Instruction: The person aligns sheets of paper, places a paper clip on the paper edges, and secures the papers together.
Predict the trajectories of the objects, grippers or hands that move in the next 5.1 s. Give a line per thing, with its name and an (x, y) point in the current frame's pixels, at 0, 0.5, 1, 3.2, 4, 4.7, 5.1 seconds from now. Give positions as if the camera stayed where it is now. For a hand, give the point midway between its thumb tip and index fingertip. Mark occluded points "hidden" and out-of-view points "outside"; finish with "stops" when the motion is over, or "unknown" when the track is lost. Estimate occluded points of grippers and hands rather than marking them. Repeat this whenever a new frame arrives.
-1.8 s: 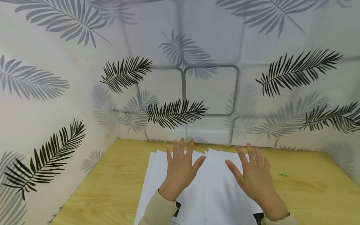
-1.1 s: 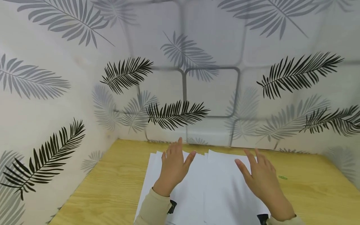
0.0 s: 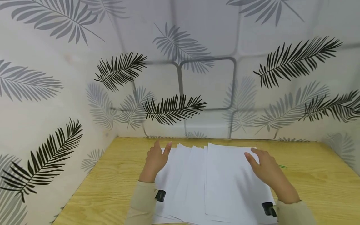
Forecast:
left hand: (167, 140) (164, 150) (164, 153) (155, 157) (158, 157) (160, 158) (162, 159)
right hand: (243, 149) (248, 159) (255, 165) (261, 167) unknown

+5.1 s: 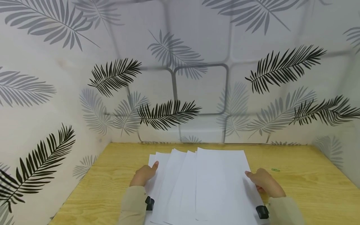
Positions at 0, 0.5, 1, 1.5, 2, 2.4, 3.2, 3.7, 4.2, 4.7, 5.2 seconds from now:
left hand: (156, 163) (157, 164) (159, 164) (162, 164) (167, 162) (168, 164) (174, 164) (176, 164) (178, 165) (180, 165) (183, 165)
right hand: (247, 170) (245, 170) (243, 171) (242, 171) (239, 171) (237, 172) (234, 172) (234, 172) (231, 172) stops

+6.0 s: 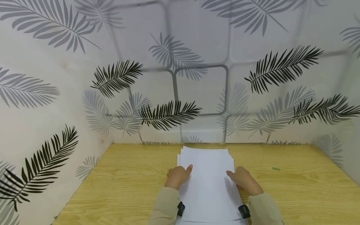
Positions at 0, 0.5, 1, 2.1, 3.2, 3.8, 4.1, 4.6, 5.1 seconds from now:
stack of white paper sheets: (208, 184) (207, 184) (207, 184) (207, 184) (210, 182) (210, 180) (210, 178) (209, 174) (208, 169)
left hand: (187, 166) (185, 163) (183, 160) (180, 161) (184, 165) (185, 163) (184, 162) (184, 161) (183, 158)
right hand: (228, 170) (229, 170) (229, 170) (230, 169) (230, 168) (230, 168) (232, 169) (232, 169) (231, 163)

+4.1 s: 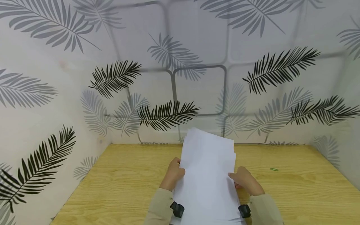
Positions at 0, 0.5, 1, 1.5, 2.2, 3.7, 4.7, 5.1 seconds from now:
stack of white paper sheets: (208, 178) (207, 175) (206, 170) (208, 159) (211, 140) (208, 143) stops
left hand: (183, 163) (182, 162) (182, 158) (182, 149) (185, 140) stops
right hand: (231, 169) (230, 169) (230, 163) (232, 151) (236, 141) (230, 143) (229, 146) (230, 146)

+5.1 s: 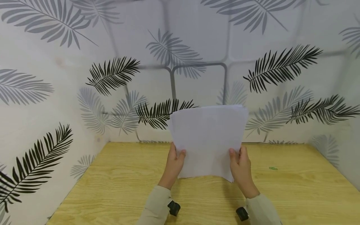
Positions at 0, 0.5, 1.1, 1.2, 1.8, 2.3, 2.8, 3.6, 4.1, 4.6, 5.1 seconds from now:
stack of white paper sheets: (208, 144) (207, 144) (206, 145) (207, 146) (207, 148) (207, 150) (207, 150) (208, 149) (209, 148) (210, 157) (211, 172)
left hand: (183, 141) (183, 140) (184, 141) (184, 141) (184, 141) (182, 133) (183, 127) (186, 134) (188, 134) (189, 133) (190, 143)
right hand: (229, 145) (230, 145) (228, 146) (228, 146) (225, 147) (226, 138) (230, 128) (228, 132) (227, 134) (228, 136) (228, 148)

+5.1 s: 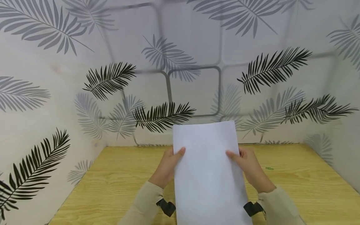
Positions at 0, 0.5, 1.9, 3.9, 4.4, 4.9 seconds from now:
stack of white paper sheets: (208, 173) (208, 180) (213, 185) stops
left hand: (186, 145) (187, 153) (184, 152) stops
right hand: (224, 149) (224, 157) (234, 166) (263, 164) unknown

